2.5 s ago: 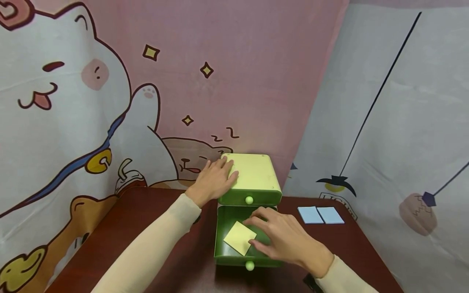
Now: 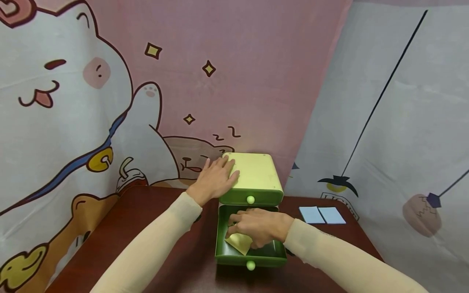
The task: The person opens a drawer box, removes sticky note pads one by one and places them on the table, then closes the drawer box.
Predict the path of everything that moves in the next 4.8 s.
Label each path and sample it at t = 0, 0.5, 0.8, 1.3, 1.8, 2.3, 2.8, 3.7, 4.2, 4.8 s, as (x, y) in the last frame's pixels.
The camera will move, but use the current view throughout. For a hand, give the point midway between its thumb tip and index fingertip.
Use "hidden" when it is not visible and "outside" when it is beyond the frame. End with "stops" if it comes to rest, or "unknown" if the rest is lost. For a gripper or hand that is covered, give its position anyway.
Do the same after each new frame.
yellow sticky note pad: (239, 243) (239, 243) (239, 244) (240, 243) (240, 241) (240, 234) (246, 230) (258, 227) (267, 226) (278, 223)
right hand: (243, 246) (242, 246) (242, 246) (242, 246) (242, 245) (241, 238) (243, 233) (256, 229) (263, 226) (279, 224)

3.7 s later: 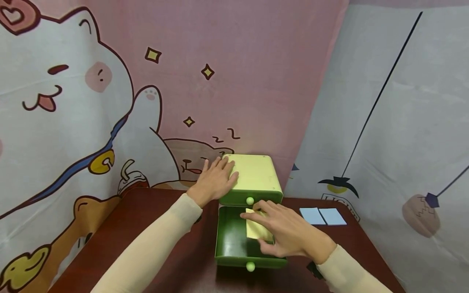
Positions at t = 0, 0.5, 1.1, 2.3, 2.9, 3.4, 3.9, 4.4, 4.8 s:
yellow sticky note pad: (256, 227) (265, 226) (277, 224) (295, 217) (306, 216) (312, 219) (314, 223) (316, 228) (316, 232)
right hand: (255, 230) (262, 227) (278, 225) (301, 220) (310, 218) (316, 221) (319, 227) (321, 231) (322, 234)

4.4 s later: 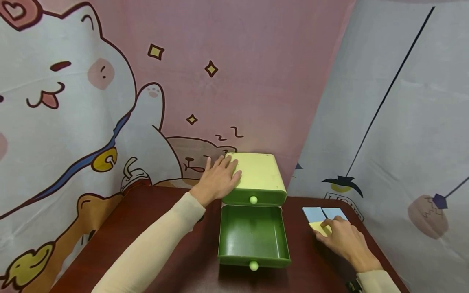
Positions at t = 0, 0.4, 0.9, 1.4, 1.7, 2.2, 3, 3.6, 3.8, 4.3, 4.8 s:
yellow sticky note pad: (320, 229) (320, 232) (319, 233) (318, 233) (318, 233) (327, 238) stops
right hand: (325, 230) (326, 234) (325, 238) (324, 238) (323, 236) (316, 218) (280, 234) (262, 257) (259, 262) (250, 262) (252, 254)

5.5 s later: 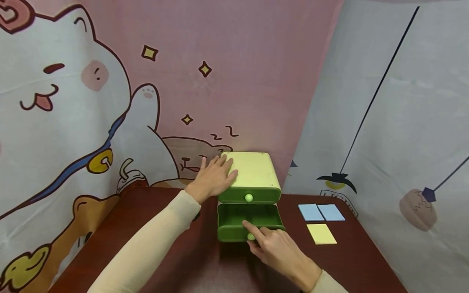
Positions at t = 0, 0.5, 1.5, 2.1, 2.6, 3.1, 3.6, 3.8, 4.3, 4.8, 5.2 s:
green plastic drawer with round knob: (250, 224) (250, 219) (249, 214) stops
right hand: (251, 235) (252, 229) (251, 225) (251, 219) (252, 218) (251, 219) (249, 227) stops

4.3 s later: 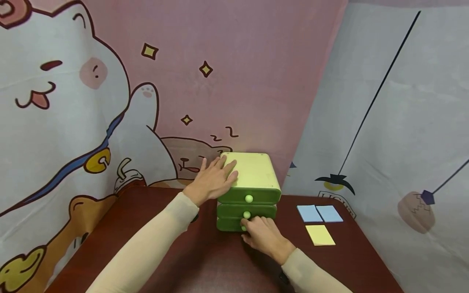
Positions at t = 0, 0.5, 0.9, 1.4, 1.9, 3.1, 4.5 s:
right hand: (249, 233) (249, 231) (249, 231) (249, 232) (249, 235) (250, 242) (251, 248)

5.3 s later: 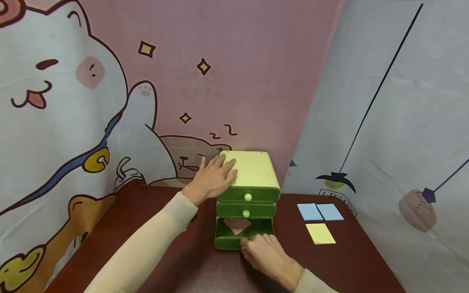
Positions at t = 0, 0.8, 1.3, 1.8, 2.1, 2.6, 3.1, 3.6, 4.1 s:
right hand: (251, 251) (251, 257) (251, 261) (252, 263) (253, 264) (253, 265) (253, 266) (253, 269) (249, 267)

